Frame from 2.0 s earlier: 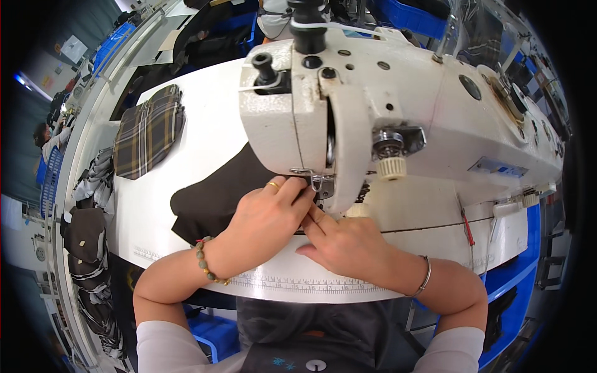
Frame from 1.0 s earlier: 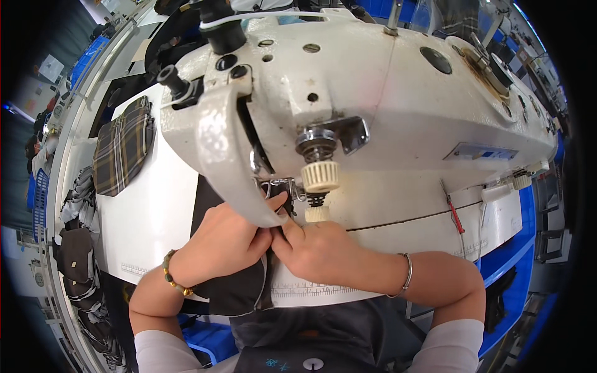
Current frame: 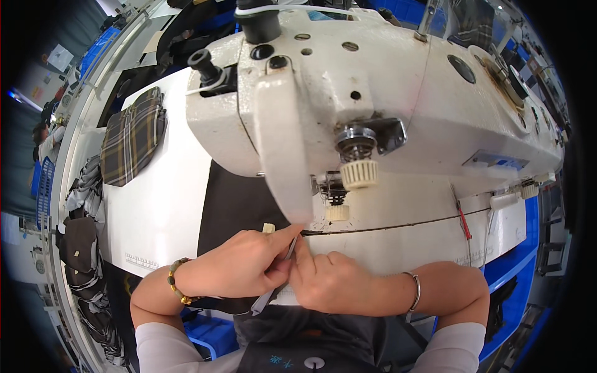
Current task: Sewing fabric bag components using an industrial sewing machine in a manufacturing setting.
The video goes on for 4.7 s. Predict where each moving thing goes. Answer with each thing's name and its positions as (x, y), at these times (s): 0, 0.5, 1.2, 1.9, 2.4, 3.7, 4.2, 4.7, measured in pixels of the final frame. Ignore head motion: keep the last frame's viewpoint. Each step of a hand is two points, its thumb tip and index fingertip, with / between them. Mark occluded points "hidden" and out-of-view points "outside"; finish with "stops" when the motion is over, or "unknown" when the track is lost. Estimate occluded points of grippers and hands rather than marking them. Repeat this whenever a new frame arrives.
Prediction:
dark brown fabric panel with gray lining: (244, 228) (247, 216) (251, 206) (252, 210) (246, 187) (236, 169) (231, 163) (230, 164)
left hand: (281, 268)/(305, 221) (284, 249)/(302, 208) (262, 254)/(272, 240) (278, 272)/(299, 248) (282, 227)/(296, 203) (277, 210)/(291, 194) (280, 217)/(289, 201) (282, 220)/(291, 202)
right hand: (309, 270)/(310, 257) (311, 259)/(308, 242) (307, 268)/(305, 251) (304, 284)/(305, 274) (307, 252)/(301, 235) (306, 244)/(292, 219) (306, 243)/(292, 224) (305, 245)/(295, 228)

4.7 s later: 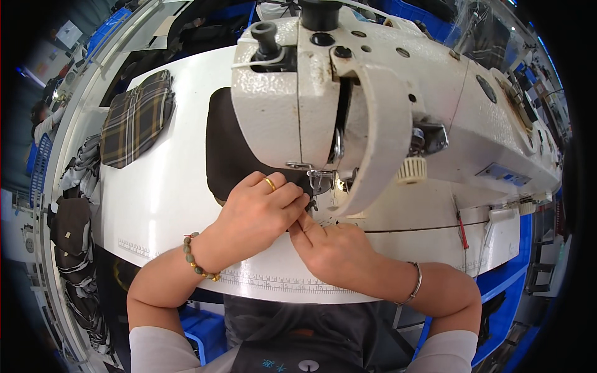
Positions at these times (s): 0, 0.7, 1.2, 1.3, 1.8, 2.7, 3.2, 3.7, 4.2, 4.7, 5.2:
dark brown fabric panel with gray lining: (240, 154) (235, 152) (234, 169) (232, 170) (233, 173) (230, 167) (231, 192) (242, 267) stops
left hand: (288, 216)/(299, 198) (280, 205)/(298, 183) (285, 219)/(303, 195) (286, 219)/(303, 194) (288, 224)/(299, 210) (295, 210)/(301, 194) (271, 200)/(262, 184) (284, 225)/(283, 197) (274, 228)/(296, 210) (276, 239)/(294, 225) (279, 235)/(290, 223)
right hand: (308, 243)/(300, 225) (309, 229)/(301, 205) (309, 243)/(302, 225) (309, 242)/(304, 226) (313, 256)/(310, 245) (316, 236)/(308, 220) (297, 238)/(312, 219) (303, 241)/(315, 233) (304, 235)/(315, 236) (302, 239)/(315, 241) (299, 238)/(311, 236)

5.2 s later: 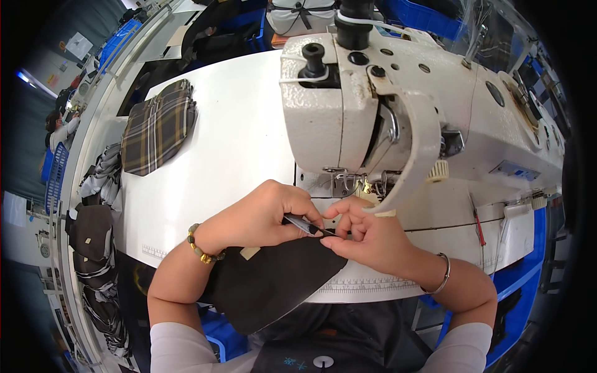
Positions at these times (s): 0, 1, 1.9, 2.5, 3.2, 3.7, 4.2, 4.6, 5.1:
dark brown fabric panel with gray lining: (271, 272) (268, 266) (253, 216) (265, 173) (265, 167) (265, 164) (258, 199) (279, 227) (283, 237)
left hand: (307, 237)/(317, 225) (306, 227)/(310, 220) (309, 212)/(316, 185) (319, 188)/(324, 175) (307, 210)/(319, 201) (305, 207)/(324, 197) (309, 208)/(324, 189) (319, 238)/(325, 201) (300, 298)/(307, 272)
right hand: (326, 239)/(337, 237) (330, 236)/(343, 229) (342, 222)/(324, 207) (350, 205)/(341, 190) (359, 215)/(341, 194) (348, 209)/(340, 202) (355, 214)/(339, 199) (352, 223)/(354, 223) (353, 244)/(347, 232)

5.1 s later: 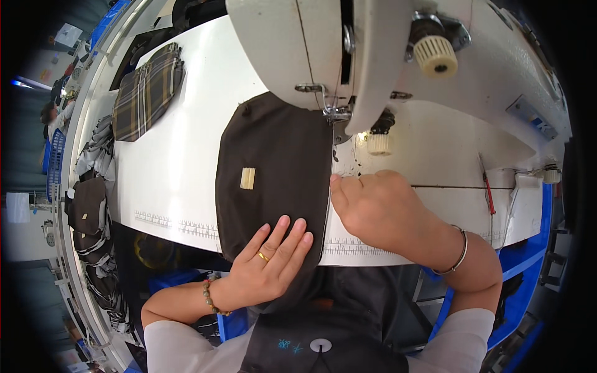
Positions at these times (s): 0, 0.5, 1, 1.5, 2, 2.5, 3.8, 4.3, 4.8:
dark brown fabric panel with gray lining: (273, 191) (274, 190) (275, 191) (276, 163) (271, 132) (278, 128) (277, 130) (277, 130) (264, 112)
left hand: (294, 260)/(300, 231) (281, 271)/(290, 260) (302, 236)/(314, 206) (313, 196)/(332, 167) (308, 164)/(315, 141) (286, 175)/(294, 164) (292, 196)/(308, 182) (293, 194)/(303, 182) (296, 159)/(312, 141)
right hand: (350, 199)/(343, 185) (326, 254)/(333, 254) (319, 269)/(322, 256) (324, 222)/(331, 215) (327, 190)/(332, 186) (336, 177)/(326, 164) (343, 199)/(326, 174) (337, 186)/(341, 180) (355, 169)/(342, 155)

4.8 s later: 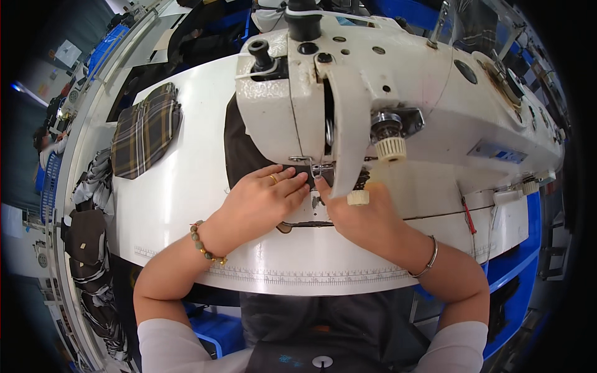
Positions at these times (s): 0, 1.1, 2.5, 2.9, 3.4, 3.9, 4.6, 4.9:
dark brown fabric panel with gray lining: (257, 159) (241, 177) (263, 246) (487, 279) (493, 305) hidden hidden hidden
plaid fabric panel: (145, 131) (145, 131) (145, 131) (145, 131) (145, 131) (140, 133) (148, 125) (161, 154)
left hand: (287, 203)/(301, 186) (305, 228)/(308, 198) (323, 300)/(327, 289) (238, 250)/(243, 238) (246, 254)/(248, 245) (163, 140)/(163, 136) (136, 133)/(138, 131) (160, 178)/(167, 172)
right hand: (340, 208)/(329, 197) (343, 209)/(345, 209) (310, 258)/(299, 240) (498, 329)/(509, 315) (470, 337)/(480, 334) (412, 242)/(407, 235) (317, 235)/(308, 233) (303, 234)/(304, 216)

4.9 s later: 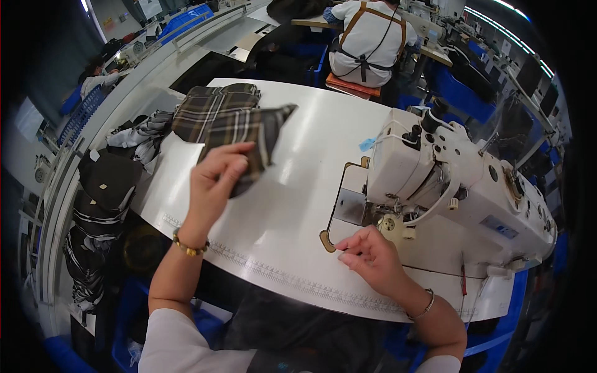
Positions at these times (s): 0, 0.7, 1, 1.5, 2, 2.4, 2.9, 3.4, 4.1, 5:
plaid fabric panel: (244, 145) (289, 227) (286, 228) (283, 232) (349, 210) (334, 235) (364, 237) (344, 238) (342, 232) (353, 247)
dark brown fabric panel with sticker: (108, 180) (108, 180) (108, 180) (132, 159) (292, 228) (290, 275) (304, 262) (308, 285) (309, 284) (307, 289)
left hand: (240, 164)/(246, 162) (298, 258)/(309, 217) (164, 193)/(154, 176) (145, 183)/(137, 183) (342, 263)/(340, 235) (306, 271)/(305, 253) (335, 235)/(329, 229) (331, 258)/(323, 251) (337, 251)/(320, 247) (339, 256)/(337, 251)
right hand: (343, 257)/(349, 243) (346, 257)/(342, 253) (347, 256)/(344, 252) (345, 254)/(341, 253) (347, 252)/(351, 256) (347, 270)/(358, 268) (355, 255)/(363, 251) (355, 262)/(364, 261) (357, 260)/(369, 259) (355, 256)/(357, 256)

